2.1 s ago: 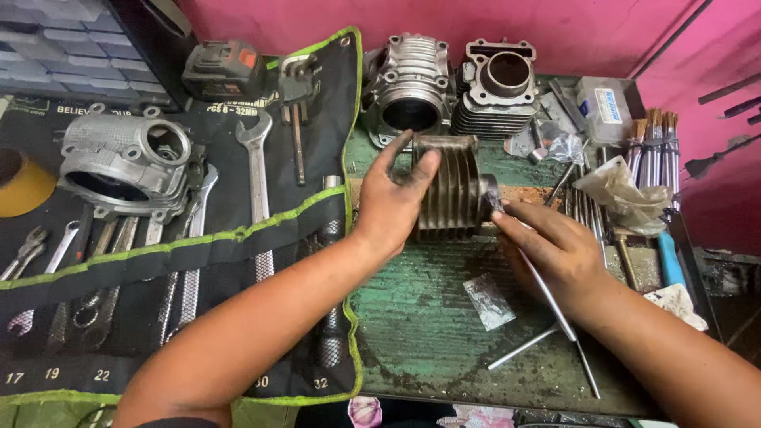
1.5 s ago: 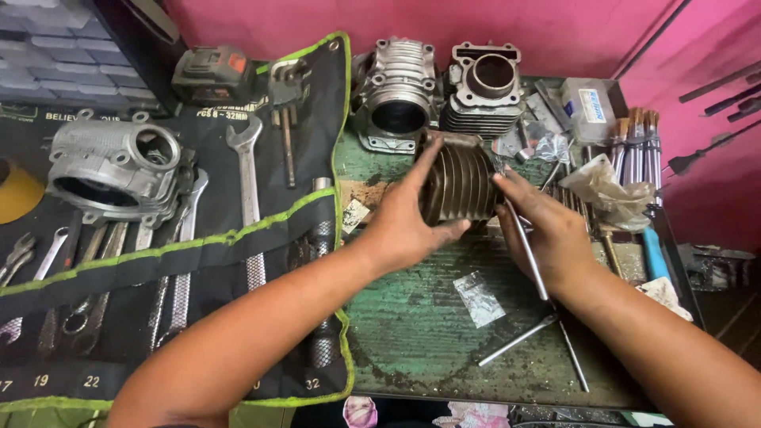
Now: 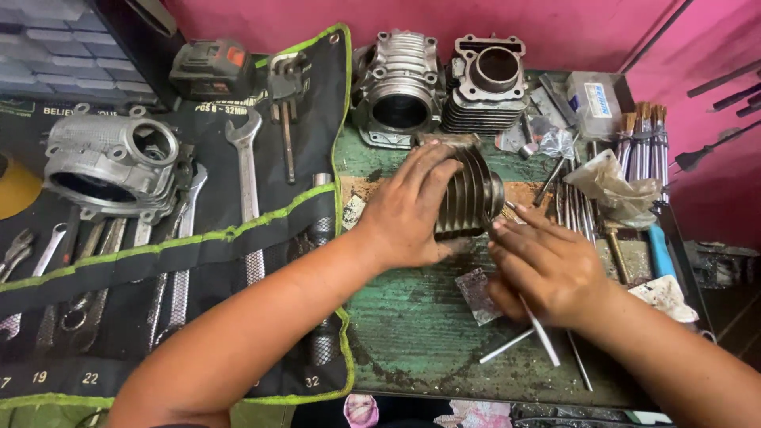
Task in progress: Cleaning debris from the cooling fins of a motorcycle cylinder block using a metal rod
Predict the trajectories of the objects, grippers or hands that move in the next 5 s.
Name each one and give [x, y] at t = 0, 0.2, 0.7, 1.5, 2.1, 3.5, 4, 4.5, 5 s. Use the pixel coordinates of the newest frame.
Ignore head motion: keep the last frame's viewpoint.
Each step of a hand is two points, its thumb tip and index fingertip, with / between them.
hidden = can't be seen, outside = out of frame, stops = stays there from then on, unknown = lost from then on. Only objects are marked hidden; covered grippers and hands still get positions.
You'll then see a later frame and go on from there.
dark finned cylinder block: [460, 190] [459, 192] [458, 190] [452, 181] [458, 184] [457, 191] [454, 190] [452, 190] [447, 179]
long metal scraping rod: [528, 307] [522, 274] [529, 300] [518, 287] [549, 251] [521, 309] [526, 290] [524, 254] [523, 286]
left hand: [462, 247]/[456, 167] [457, 248]/[458, 171] [463, 242]/[456, 166] [462, 232]/[449, 156] [463, 241]/[455, 164] [455, 251]/[452, 172] [458, 248]/[450, 170] [458, 246]/[443, 164] [457, 230]/[436, 154]
right hand: [485, 274]/[493, 258] [488, 251]/[495, 230] [483, 268]/[490, 247] [473, 267]/[482, 239] [509, 226]/[508, 215] [474, 267]/[483, 258] [486, 246]/[491, 241] [496, 225]/[504, 226] [494, 254]/[504, 253]

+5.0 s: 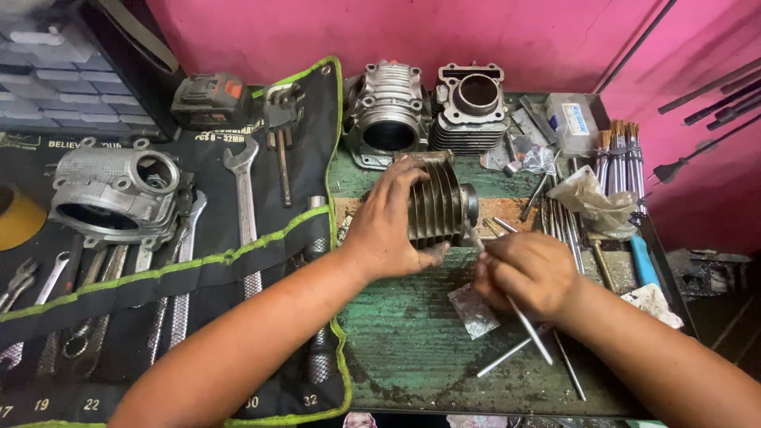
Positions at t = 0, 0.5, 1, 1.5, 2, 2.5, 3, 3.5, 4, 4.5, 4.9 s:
long metal scraping rod: [511, 300] [506, 290] [508, 287] [505, 287] [496, 284] [493, 288] [505, 295] [505, 287] [504, 295] [512, 298] [509, 284]
left hand: [446, 247]/[422, 176] [441, 243]/[417, 170] [441, 241]/[418, 169] [442, 247]/[422, 172] [438, 241]/[416, 172] [440, 239]/[414, 165] stops
right hand: [482, 269]/[492, 268] [482, 263]/[491, 265] [479, 256]/[487, 254] [479, 256]/[489, 257] [471, 260]/[478, 259] [471, 258]/[475, 259] [480, 268]/[490, 269] [478, 261]/[488, 263] [478, 263]/[491, 270] [486, 267]/[498, 271] [480, 260]/[486, 257]

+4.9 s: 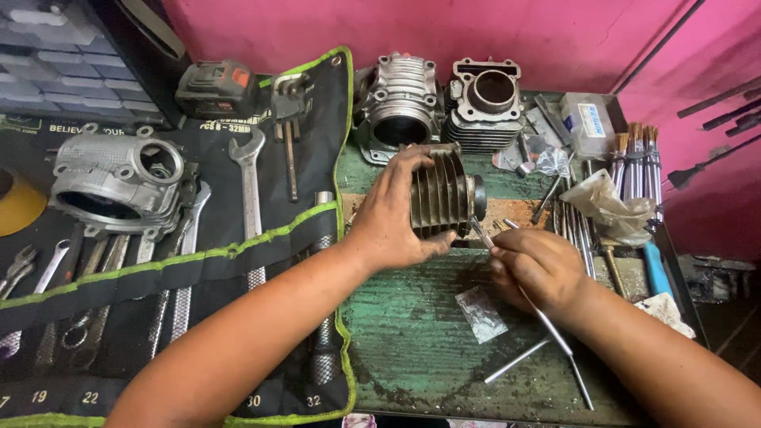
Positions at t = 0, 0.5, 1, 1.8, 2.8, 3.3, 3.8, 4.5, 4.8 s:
dark finned cylinder block: [439, 193] [443, 198] [456, 206] [456, 208] [454, 207] [455, 207] [461, 214] [454, 212] [455, 212]
long metal scraping rod: [522, 289] [517, 278] [508, 310] [525, 309] [526, 305] [560, 296] [536, 274] [501, 282] [495, 299]
left hand: [449, 237]/[429, 163] [456, 247]/[435, 170] [456, 269]/[451, 191] [450, 271]/[450, 191] [457, 267]/[451, 192] [456, 266]/[453, 194] [460, 274]/[464, 200] [451, 262]/[470, 198] [447, 268]/[478, 204]
right hand: [493, 262]/[499, 260] [488, 250]/[492, 242] [482, 266]/[492, 272] [493, 260]/[499, 261] [488, 252]/[491, 252] [504, 253]/[501, 254] [501, 243]/[505, 226] [475, 253]/[480, 252] [481, 271]/[486, 268]

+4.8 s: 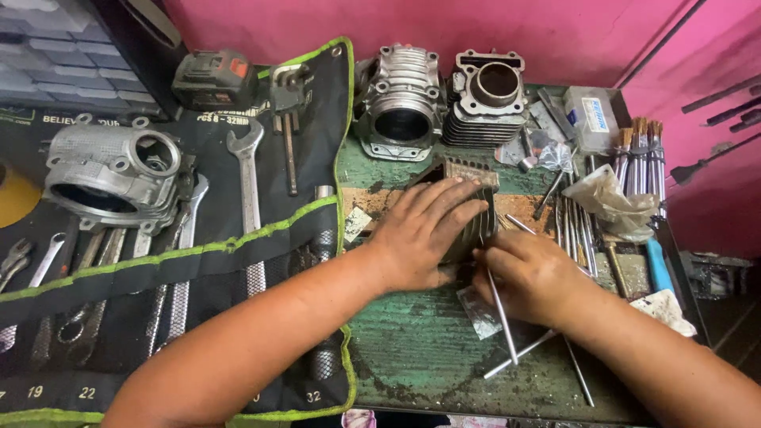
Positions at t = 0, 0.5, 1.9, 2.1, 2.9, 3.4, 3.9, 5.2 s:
long metal scraping rod: [497, 298] [483, 310] [494, 325] [509, 316] [506, 318] [521, 304] [534, 311] [513, 312]
right hand: [483, 271]/[488, 267] [475, 283]/[481, 283] [463, 290]/[478, 293] [472, 289]/[488, 290] [465, 292]/[480, 292] [475, 285]/[488, 287] [489, 286]/[490, 284] [469, 287]/[476, 286]

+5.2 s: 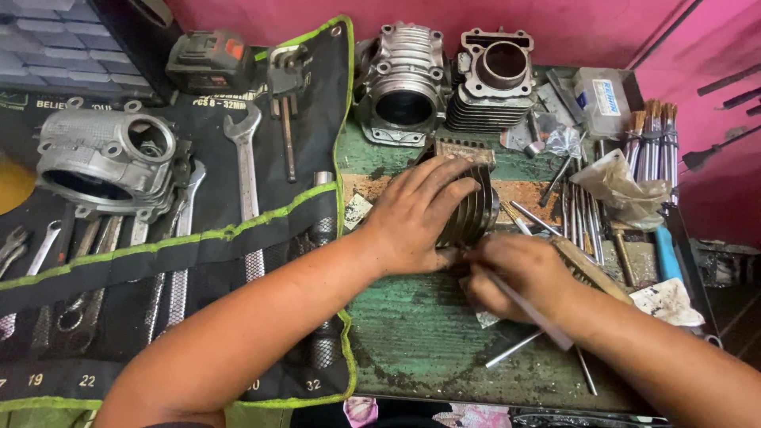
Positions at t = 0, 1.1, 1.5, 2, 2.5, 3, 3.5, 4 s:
long metal scraping rod: [516, 298] [500, 312] [501, 308] [553, 257] [537, 243] [555, 226] [539, 226] [518, 232]
left hand: [450, 250]/[473, 183] [449, 249]/[474, 185] [449, 248]/[471, 176] [468, 222]/[425, 132] [470, 218]/[408, 137] [459, 251]/[420, 149] [437, 242]/[458, 161] [438, 233]/[432, 128]
right hand: [471, 272]/[479, 271] [461, 279]/[471, 276] [461, 276]/[468, 274] [506, 215]/[504, 209] [500, 210]/[509, 203] [526, 193]/[520, 175] [506, 231]/[520, 179] [480, 241]/[505, 190]

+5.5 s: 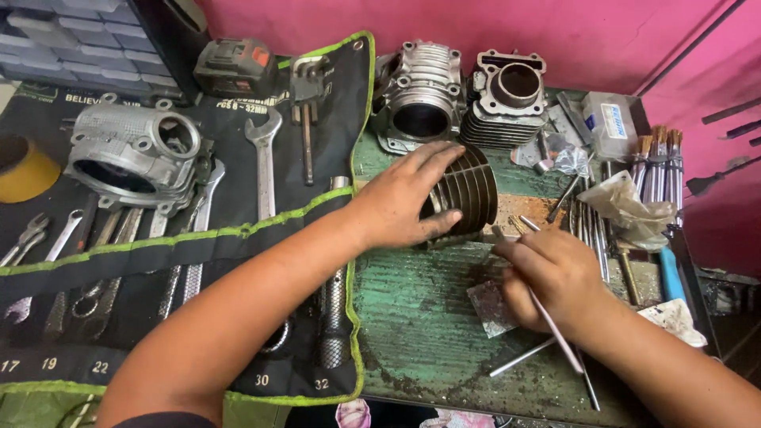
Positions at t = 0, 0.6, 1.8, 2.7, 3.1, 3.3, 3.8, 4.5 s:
long metal scraping rod: [540, 307] [519, 306] [504, 292] [478, 299] [497, 303] [483, 298] [487, 300] [503, 295]
left hand: [458, 217]/[457, 150] [480, 194]/[489, 150] [474, 186]/[487, 151] [468, 190]/[487, 148] [472, 191]/[486, 150] [470, 193]/[486, 154] [465, 232]/[479, 161] [461, 207]/[479, 162]
right hand: [508, 269]/[502, 257] [496, 276]/[496, 270] [488, 250]/[491, 250] [462, 269]/[460, 259] [478, 273]/[471, 255] [468, 268]/[461, 255] [472, 272]/[467, 259] [480, 267]/[470, 255]

